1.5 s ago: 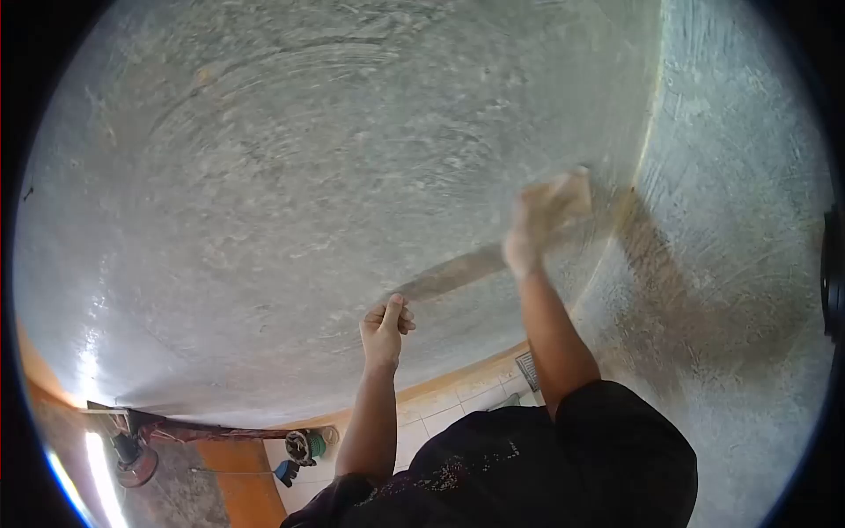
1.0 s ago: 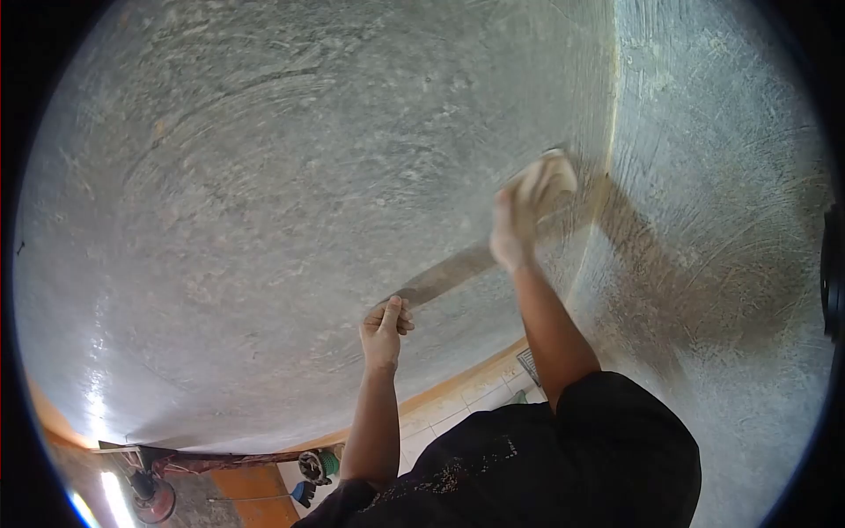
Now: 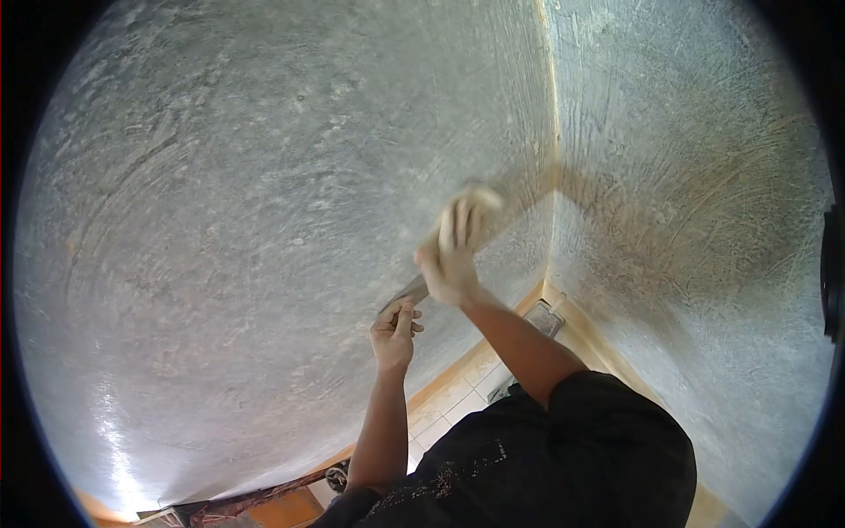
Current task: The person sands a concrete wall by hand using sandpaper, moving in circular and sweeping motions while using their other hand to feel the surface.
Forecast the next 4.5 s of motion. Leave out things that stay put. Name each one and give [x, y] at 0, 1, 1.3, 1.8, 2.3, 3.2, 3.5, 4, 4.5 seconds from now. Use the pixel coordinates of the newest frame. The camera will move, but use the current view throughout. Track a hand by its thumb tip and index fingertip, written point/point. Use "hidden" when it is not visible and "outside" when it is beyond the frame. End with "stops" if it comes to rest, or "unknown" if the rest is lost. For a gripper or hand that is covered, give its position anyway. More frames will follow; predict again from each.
beige sandpaper sheet: [466, 218] [320, 312] [304, 322] [292, 353] [284, 367] [292, 373] [338, 357] [315, 365] [287, 374]
left hand: [406, 304]/[410, 299] [346, 385]/[351, 376] [341, 415]/[345, 406] [339, 419]/[344, 411] [351, 409]/[356, 403] [357, 412]/[363, 405] [355, 414]/[361, 407] [364, 411]/[369, 405] [356, 409]/[363, 403]
right hand: [429, 245]/[465, 202] [318, 346]/[294, 311] [300, 349]/[278, 308] [297, 375]/[277, 343] [291, 387]/[270, 364] [300, 391]/[277, 372] [332, 376]/[321, 354] [316, 383]/[301, 363] [293, 391]/[275, 373]

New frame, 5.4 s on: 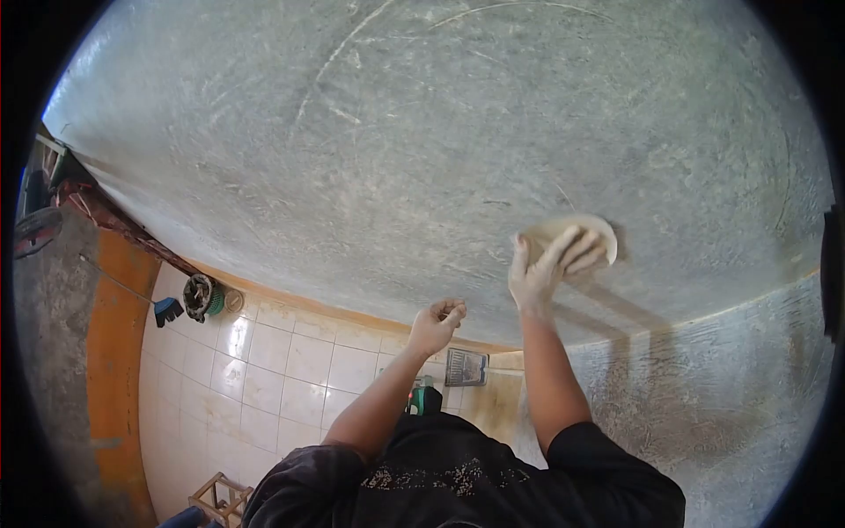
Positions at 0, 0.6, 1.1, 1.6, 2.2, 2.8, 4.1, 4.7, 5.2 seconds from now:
beige sandpaper sheet: [569, 246] [563, 205] [555, 92] [403, 69] outside [444, 17] [389, 38] hidden hidden
left hand: [463, 308]/[463, 306] [457, 285]/[458, 283] [412, 216]/[397, 197] [416, 161]/[354, 116] [412, 169]/[362, 127] [407, 172]/[365, 127] [406, 175]/[363, 130] [406, 174]/[362, 129] [374, 71]/[303, 1]
right hand: [514, 243]/[574, 228] [509, 218]/[565, 185] [498, 141]/[546, 63] [424, 109]/[388, 44] [475, 3]/outside [485, 47]/outside [447, 17]/outside unknown

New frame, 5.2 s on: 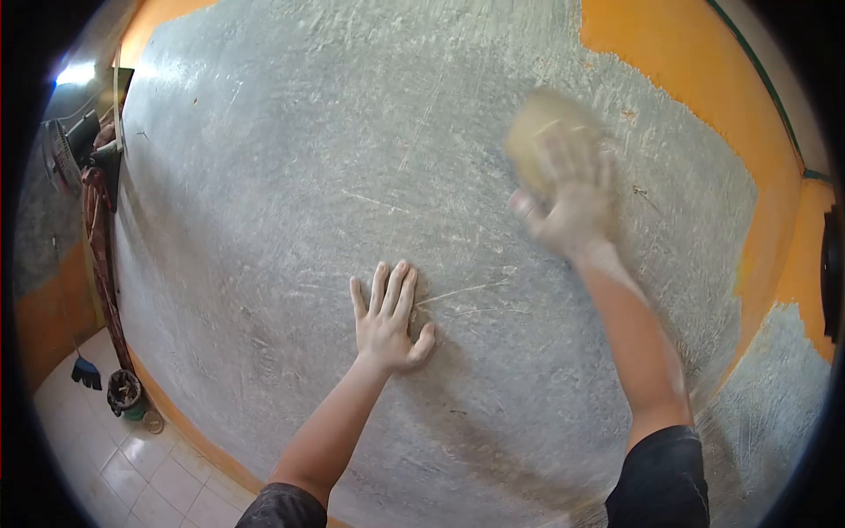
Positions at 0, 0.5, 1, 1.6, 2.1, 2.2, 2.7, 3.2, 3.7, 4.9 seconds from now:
beige sandpaper sheet: [553, 141] [498, 157] [587, 58] [447, 116] [565, 10] [530, 6] [465, 31] outside [470, 47] outside
left hand: [424, 326]/[404, 271] [424, 274]/[408, 210] [424, 274]/[408, 213] [423, 275]/[409, 214] [435, 259]/[412, 193] [463, 223]/[433, 154] [476, 187]/[459, 120] [475, 189]/[457, 122] unknown
right hand: [529, 197]/[538, 143] [509, 187]/[507, 123] [534, 100]/[567, 53] [479, 133]/[476, 73] [510, 50]/[533, 11] [490, 51]/[514, 9] [469, 71]/[479, 21] [493, 47]/[522, 2] [488, 89]/[493, 30] [508, 30]/outside

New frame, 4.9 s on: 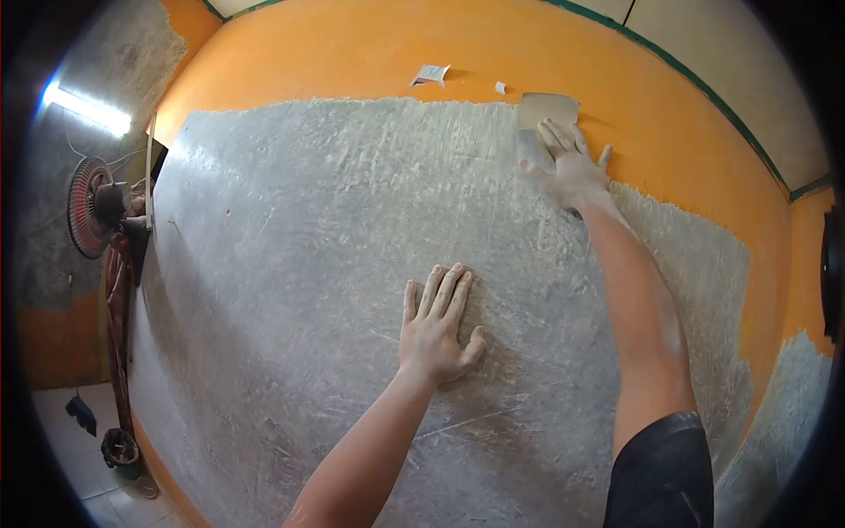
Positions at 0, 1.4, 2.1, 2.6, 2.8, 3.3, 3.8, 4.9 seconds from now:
beige sandpaper sheet: [547, 127] [508, 147] [486, 155] [520, 140] [505, 165] [533, 134] [445, 190] [431, 216]
right hand: [512, 175]/[539, 133] [494, 218]/[511, 155] [482, 217]/[495, 163] [505, 194]/[522, 146] [511, 217]/[515, 170] [509, 189]/[524, 143] [468, 222]/[469, 174] [461, 245]/[458, 191]

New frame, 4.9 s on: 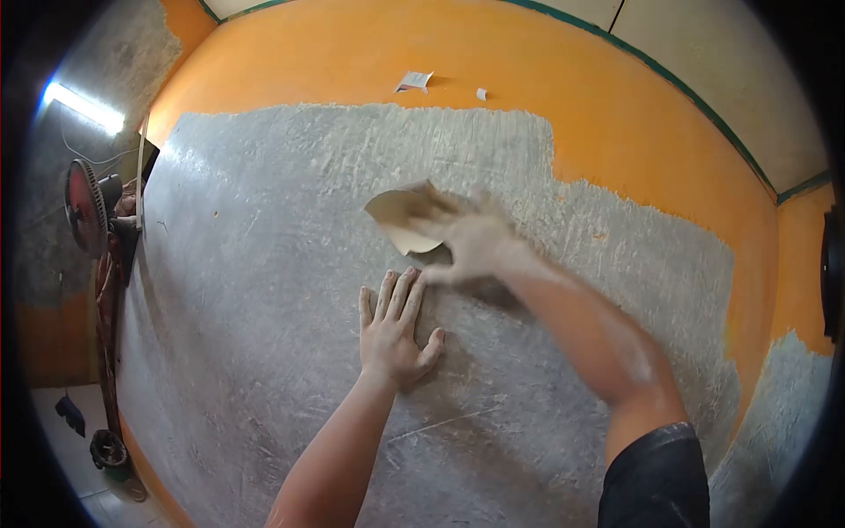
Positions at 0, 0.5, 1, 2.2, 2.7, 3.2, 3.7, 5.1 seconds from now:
beige sandpaper sheet: [409, 219] [522, 142] [508, 146] [438, 190] [470, 167] [516, 137] [444, 221] [478, 260]
left hand: [438, 331]/[418, 275] [430, 332]/[412, 276] [427, 334]/[412, 278] [422, 332]/[410, 278] [421, 335]/[409, 280] [403, 332]/[393, 277] [403, 332]/[394, 278] [442, 343]/[407, 281]
right hand: [437, 247]/[436, 195] [499, 206]/[510, 160] [490, 210]/[495, 169] [491, 203]/[475, 192] [497, 199]/[478, 189] [521, 175]/[514, 163] [480, 217]/[479, 209] [518, 251]/[503, 225]

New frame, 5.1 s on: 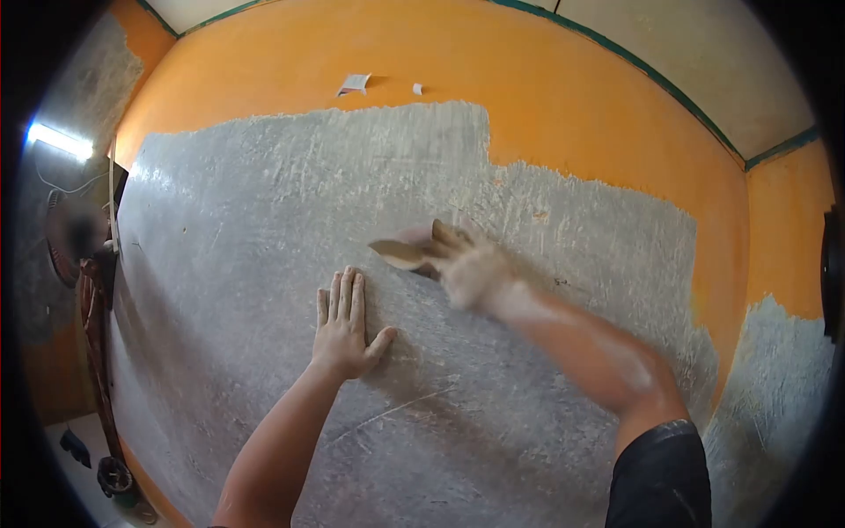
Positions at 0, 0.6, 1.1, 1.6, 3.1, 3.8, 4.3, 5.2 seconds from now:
beige sandpaper sheet: [417, 249] [472, 309] [568, 387] [620, 398] [670, 342] [650, 309] [650, 315] [627, 441]
left hand: [391, 330]/[353, 275] [391, 331]/[356, 284] [548, 419]/[570, 389] [587, 427]/[613, 388] [626, 354]/[650, 315] [616, 277]/[620, 235] [609, 275]/[615, 238] [586, 410]/[607, 374]
right hand: [454, 237]/[439, 213] [500, 347]/[488, 322] [561, 428]/[564, 405] [610, 409]/[615, 387] [655, 353]/[666, 324] [639, 312]/[649, 280] [635, 320]/[645, 289] [609, 441]/[621, 419]

